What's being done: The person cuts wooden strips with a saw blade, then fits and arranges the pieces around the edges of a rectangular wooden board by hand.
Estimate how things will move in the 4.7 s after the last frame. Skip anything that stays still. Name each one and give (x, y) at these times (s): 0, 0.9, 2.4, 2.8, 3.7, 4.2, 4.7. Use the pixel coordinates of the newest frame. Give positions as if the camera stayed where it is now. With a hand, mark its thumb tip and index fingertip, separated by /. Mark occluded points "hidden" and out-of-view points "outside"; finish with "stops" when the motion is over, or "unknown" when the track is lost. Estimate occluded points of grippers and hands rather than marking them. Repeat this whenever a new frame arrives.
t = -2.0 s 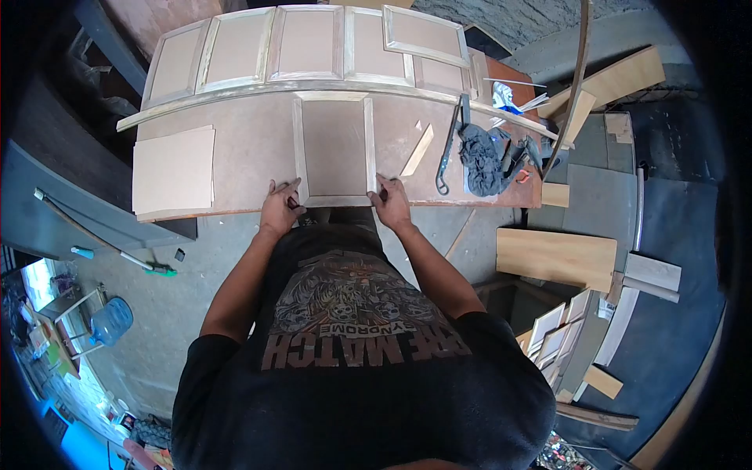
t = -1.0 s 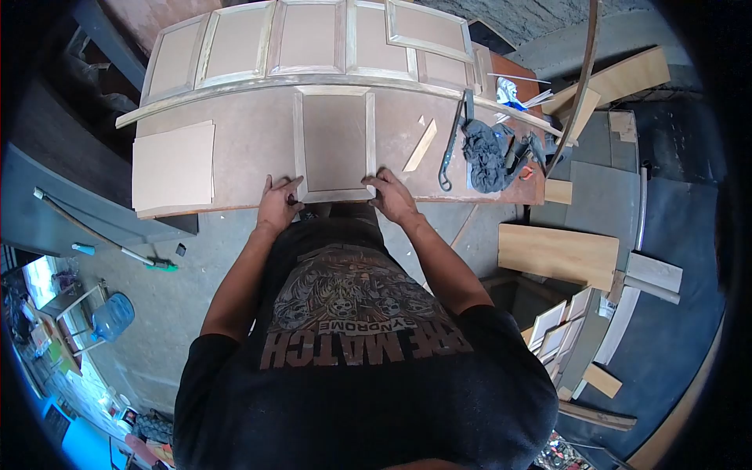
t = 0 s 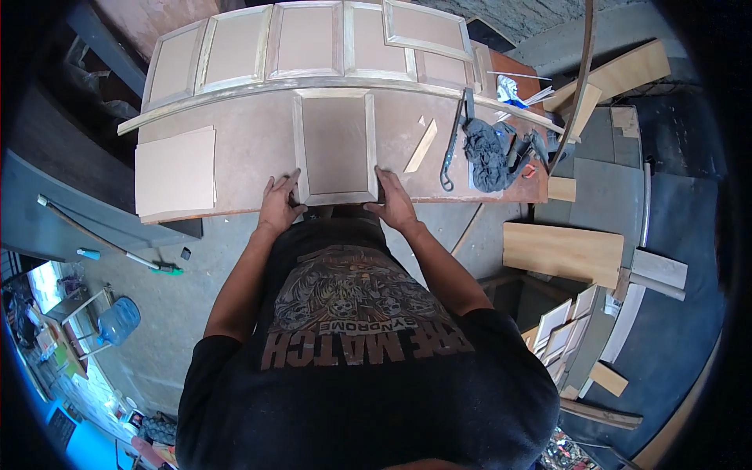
short pale mitred wooden strip: (333, 93) (333, 93) (329, 90) (331, 88) (426, 133) stops
left hand: (304, 208)/(299, 172) (308, 194)/(295, 165) (311, 210)/(295, 164) (313, 209)/(295, 163) (312, 211)/(300, 162) (309, 213)/(309, 176) (308, 212)/(313, 186)
right hand: (367, 202)/(378, 167) (367, 185)/(381, 162) (347, 80)/(346, 81) (346, 79)/(344, 82) (442, 144)/(437, 143) (363, 187)/(375, 175) (365, 192)/(377, 168)

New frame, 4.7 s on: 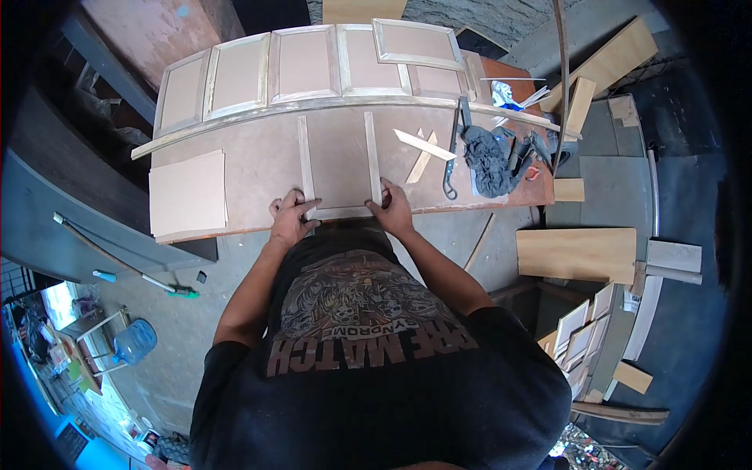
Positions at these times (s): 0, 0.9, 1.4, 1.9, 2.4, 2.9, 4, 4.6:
right hand: (369, 206)/(380, 181) (377, 220)/(370, 198) (375, 221)/(370, 198) (375, 221)/(371, 197) (375, 218)/(371, 195) (376, 216)/(371, 193) (374, 212)/(372, 185) (378, 212)/(376, 190)

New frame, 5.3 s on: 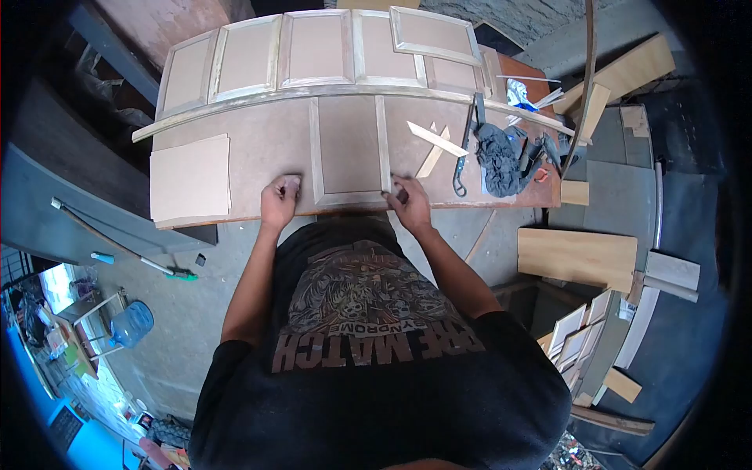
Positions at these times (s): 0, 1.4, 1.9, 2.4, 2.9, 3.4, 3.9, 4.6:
short tan mitred wooden strip: (486, 74) (486, 74) (486, 74) (489, 71) (505, 77) (365, 125) (345, 156) (353, 120)
left hand: (303, 183)/(302, 173) outside/(701, 223) (350, 148)/(323, 145) (304, 303)/(291, 314) (309, 201)/(286, 194) (328, 127)/(326, 118) (328, 148)/(330, 145) (313, 132)/(317, 125)
right hand: (387, 195)/(393, 180) (452, 156)/(449, 156) (494, 103)/(497, 102) (497, 89)/(500, 86) (512, 101)/(507, 97) (411, 149)/(410, 136) (354, 181)/(362, 163) (364, 119)/(360, 123)

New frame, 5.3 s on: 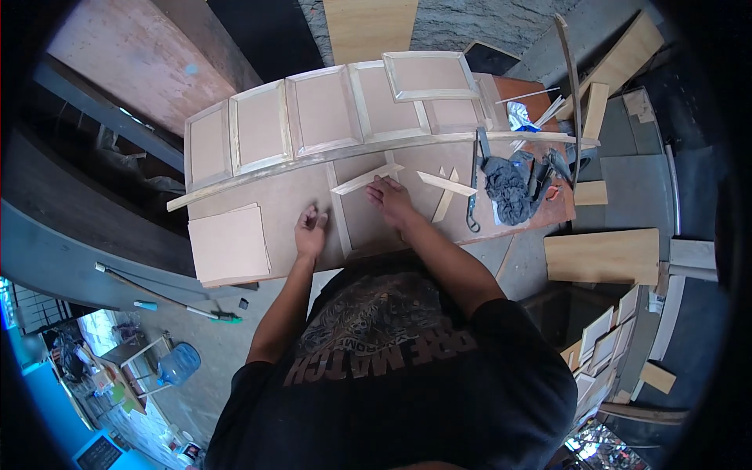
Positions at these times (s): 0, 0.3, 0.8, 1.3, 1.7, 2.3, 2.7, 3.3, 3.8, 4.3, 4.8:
short tan mitred wooden strip: (368, 179) (372, 177) (363, 162) (360, 161) (361, 160) (446, 169) (460, 172) stops
pale wooden strip with one pointed end: (483, 102) (483, 102) (483, 102) (483, 102) (483, 102) (483, 102) (483, 102) (486, 107) (476, 95) (383, 171) (346, 175)
left hand: (324, 214)/(314, 206) (333, 243)/(314, 226) (335, 251)/(316, 227) (334, 253)/(316, 227) stops
right hand: (376, 176)/(374, 181) (378, 176)/(377, 181) (368, 163)/(366, 165) (364, 162)/(365, 163) (363, 161)/(365, 163) (454, 162)/(453, 162) (466, 160)/(469, 161) (495, 123)/(498, 116) (487, 120)/(486, 117) (422, 152)/(414, 154) (368, 207)/(363, 194)

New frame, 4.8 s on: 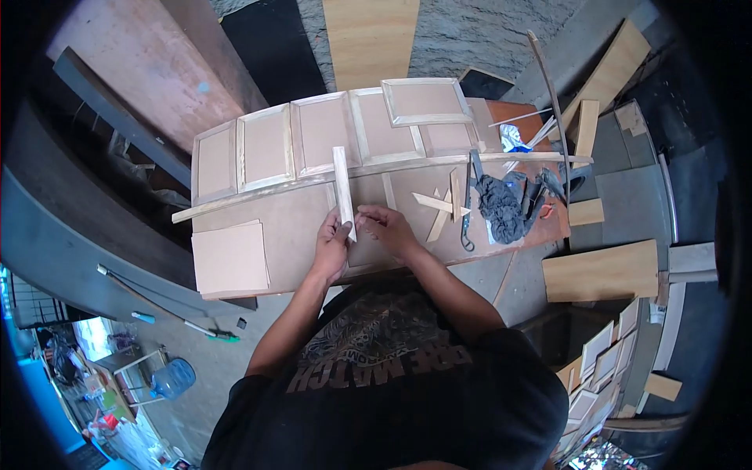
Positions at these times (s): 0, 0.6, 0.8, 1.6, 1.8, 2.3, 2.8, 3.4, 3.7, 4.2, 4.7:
pale wooden strip with one pointed end: (344, 194) (327, 205) (318, 219) (344, 206) (345, 199) (350, 187) (354, 185) stops
left hand: (349, 223)/(350, 207) (339, 237)/(337, 229) (338, 238)/(335, 234) (330, 213)/(331, 213) (320, 208)/(320, 209) (328, 196)/(326, 189) (335, 191)/(328, 191) (336, 192)/(328, 192) (336, 193)/(329, 194) (332, 193)/(325, 190) (333, 192)/(328, 188)
right hand: (363, 221)/(359, 210) (354, 241)/(352, 231) (355, 242)/(352, 236) (367, 200)/(364, 206) (367, 194)/(364, 200) (366, 185)/(363, 187) stops

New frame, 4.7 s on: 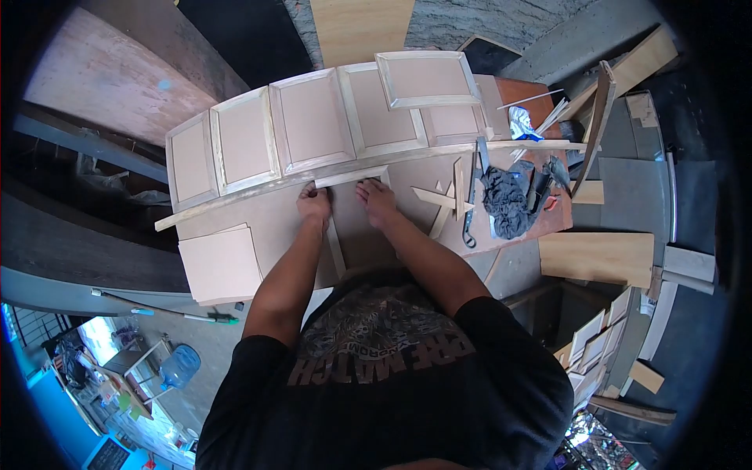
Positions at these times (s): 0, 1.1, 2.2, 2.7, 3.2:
long mitred wooden strip: (387, 180) (394, 217) (391, 210) stops
left hand: (324, 188)/(318, 183) (325, 199)/(318, 192) (322, 266)/(315, 245) stops
right hand: (365, 181)/(363, 179) (389, 181)/(397, 173) (376, 200)/(393, 165) stops

